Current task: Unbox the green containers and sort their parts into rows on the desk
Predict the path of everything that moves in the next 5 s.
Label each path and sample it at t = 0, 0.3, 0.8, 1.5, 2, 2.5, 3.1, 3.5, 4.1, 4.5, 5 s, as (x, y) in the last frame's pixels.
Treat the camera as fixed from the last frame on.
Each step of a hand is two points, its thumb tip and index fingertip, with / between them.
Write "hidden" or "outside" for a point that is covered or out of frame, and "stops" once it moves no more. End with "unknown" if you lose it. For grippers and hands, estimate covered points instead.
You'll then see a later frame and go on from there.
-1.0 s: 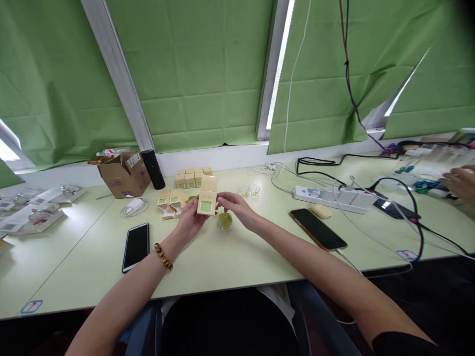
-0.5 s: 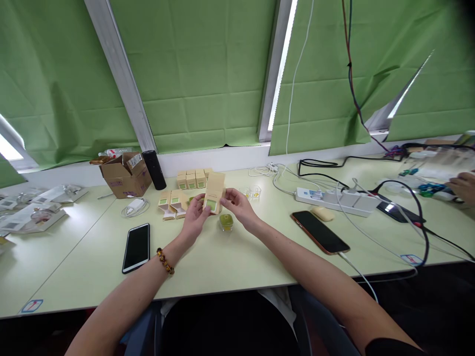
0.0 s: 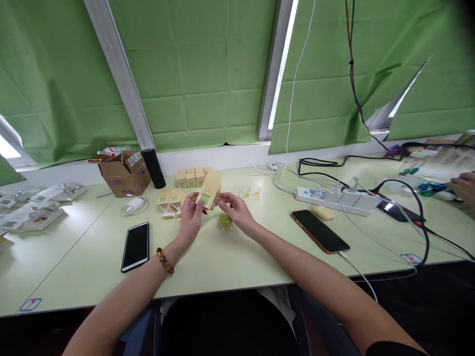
yellow paper box with green label: (209, 190) (215, 197) (216, 196) (216, 194) (215, 196) (222, 200) (210, 196) (220, 203) (217, 202) (208, 197) (211, 198)
left hand: (202, 200)/(202, 195) (208, 207)/(207, 195) (213, 210)/(207, 198) (215, 213)/(211, 200) (218, 214)/(210, 201) (217, 212)/(216, 205) (207, 202)/(204, 204) (204, 213)/(210, 217) (207, 214)/(210, 214) (206, 202)/(196, 199) (209, 203)/(203, 202)
right hand: (217, 201)/(216, 198) (221, 200)/(217, 199) (218, 204)/(217, 197) (221, 198)/(220, 197) (222, 198)/(219, 201) (220, 200)/(223, 195) (228, 194)/(227, 194) (216, 219)/(214, 205) (220, 218)/(214, 205) (220, 203)/(224, 194) (218, 205)/(223, 210)

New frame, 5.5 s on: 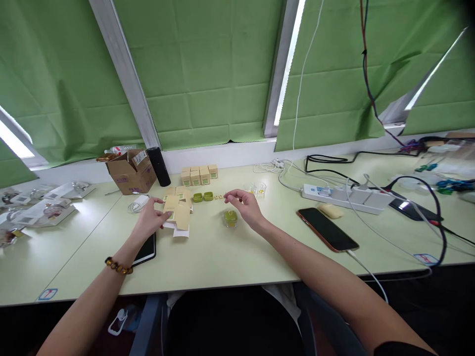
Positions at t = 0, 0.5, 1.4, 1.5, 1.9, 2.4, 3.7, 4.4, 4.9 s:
yellow paper box with green label: (178, 211) (181, 221) (178, 215) stops
green container shell: (230, 217) (230, 217) (230, 217) (230, 217) (230, 215) (219, 206) (208, 199) stops
clear plastic cover: (230, 221) (230, 221) (230, 221) (230, 221) (229, 219) (221, 208) (227, 195) (236, 187) (245, 190)
left hand: (174, 212)/(164, 206) (176, 219)/(169, 213) (179, 207)/(176, 201) (193, 208)/(192, 200) (227, 215)/(229, 210) (216, 201)/(215, 203) (202, 197)/(202, 199) stops
right hand: (227, 195)/(225, 198) (226, 198)/(224, 200) (235, 192)/(231, 193) (236, 199)/(232, 197) (233, 228)/(230, 215) (220, 214)/(218, 206) (232, 194)/(230, 185) (241, 185)/(240, 194) (245, 187)/(248, 195)

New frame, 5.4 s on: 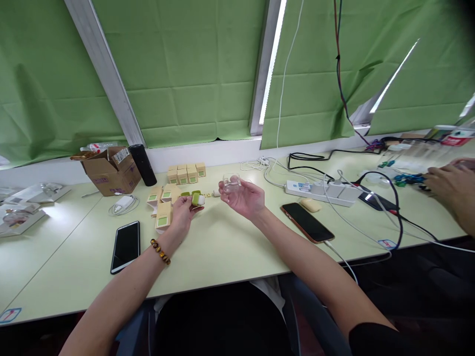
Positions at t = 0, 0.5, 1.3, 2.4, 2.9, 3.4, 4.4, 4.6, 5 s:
green container shell: (196, 199) (196, 200) (197, 200) (197, 199) (198, 197) (214, 197) (208, 199) stops
clear plastic cover: (232, 184) (237, 165) (232, 180) stops
white rounded insert: (201, 200) (201, 201) (202, 201) (202, 200) (204, 198) (206, 199) (212, 203) stops
left hand: (191, 197)/(192, 198) (191, 197)/(192, 199) (192, 197)/(193, 199) (192, 196)/(192, 198) (193, 190)/(191, 195) (196, 195)/(195, 190) (207, 205)/(211, 192) (203, 202)/(208, 189) (204, 196)/(207, 194)
right hand: (238, 179)/(235, 183) (235, 170)/(235, 162) (235, 180)/(231, 174) (242, 186)/(237, 185) (201, 206)/(208, 194) (210, 207)/(217, 192) (216, 205)/(218, 196) (213, 208)/(216, 198) (214, 205)/(209, 195)

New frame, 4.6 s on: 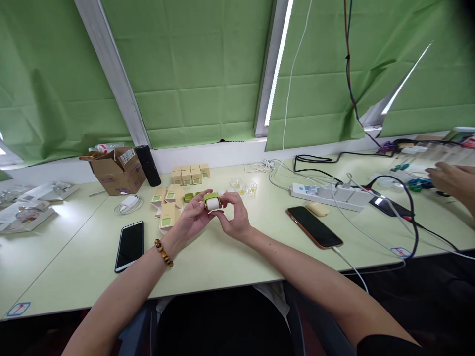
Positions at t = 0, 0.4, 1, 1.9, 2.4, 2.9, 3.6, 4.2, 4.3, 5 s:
green container shell: (212, 199) (213, 200) (215, 202) (218, 200) (217, 201) (216, 202) (212, 211) (207, 225) (209, 225) (212, 226)
white rounded insert: (212, 204) (214, 202) (212, 200) (212, 203) (214, 204) (208, 201) (194, 191) (201, 191) (202, 193) (220, 197)
left hand: (207, 203)/(212, 191) (207, 197)/(211, 196) (211, 199)/(211, 193) (213, 207)/(216, 198) (214, 209)/(219, 202) (210, 205)/(212, 196) (191, 189)/(195, 185) (202, 195)/(196, 185) (205, 197)/(198, 187) (212, 209)/(217, 198)
right hand: (216, 210)/(220, 200) (217, 207)/(213, 197) (215, 206)/(212, 194) (216, 203)/(212, 196) (218, 203)/(210, 197) (213, 210)/(209, 195) (215, 218)/(210, 206) (217, 230)/(205, 219) (219, 231)/(207, 219) (217, 202)/(217, 193)

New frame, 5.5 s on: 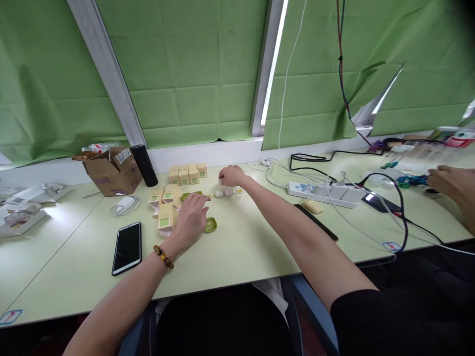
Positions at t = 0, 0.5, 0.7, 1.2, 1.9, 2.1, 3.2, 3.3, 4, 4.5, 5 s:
green container shell: (210, 225) (210, 225) (210, 225) (210, 225) (208, 225) (209, 222) (217, 203) (217, 203) (216, 202) (215, 203) (219, 195)
left hand: (204, 208)/(212, 202) (205, 208)/(213, 203) (205, 208)/(213, 202) (202, 206)/(209, 200) (196, 196)/(199, 196) (194, 195)/(197, 194) (210, 206)/(213, 201) (210, 206)/(212, 202) (209, 205)/(210, 201) (209, 204)/(210, 206) (211, 206)/(208, 190)
right hand: (225, 183)/(221, 181) (229, 185)/(224, 181) (229, 186)/(224, 182) (228, 181)/(223, 178) (210, 235)/(202, 218) (210, 227)/(203, 217) (222, 198)/(216, 198) (222, 198)/(216, 198) (219, 199)/(216, 197) (216, 202)/(214, 199) (215, 202)/(216, 190)

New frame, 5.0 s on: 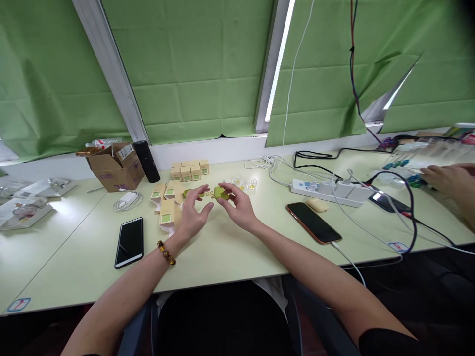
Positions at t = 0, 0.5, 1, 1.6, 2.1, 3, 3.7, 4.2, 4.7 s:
green container shell: (220, 192) (217, 197) (215, 201) (217, 204) (207, 191) (193, 184) (190, 183) (189, 183) (186, 174)
small yellow ring: (212, 196) hidden hidden hidden (219, 205) (215, 176) hidden hidden (210, 188)
left hand: (212, 202)/(209, 187) (214, 204)/(213, 190) (216, 206)/(216, 194) (213, 207)/(219, 196) (205, 198)/(204, 185) (189, 185)/(195, 187) (187, 185)/(192, 187) (184, 183)/(194, 186) (189, 178)/(185, 176)
right hand: (217, 198)/(218, 186) (219, 203)/(216, 189) (222, 200)/(216, 200) (223, 199)/(219, 202) (227, 205)/(219, 208) (216, 177)/(217, 179) (215, 187)/(211, 183) (216, 186)/(213, 187) (210, 228)/(211, 229)

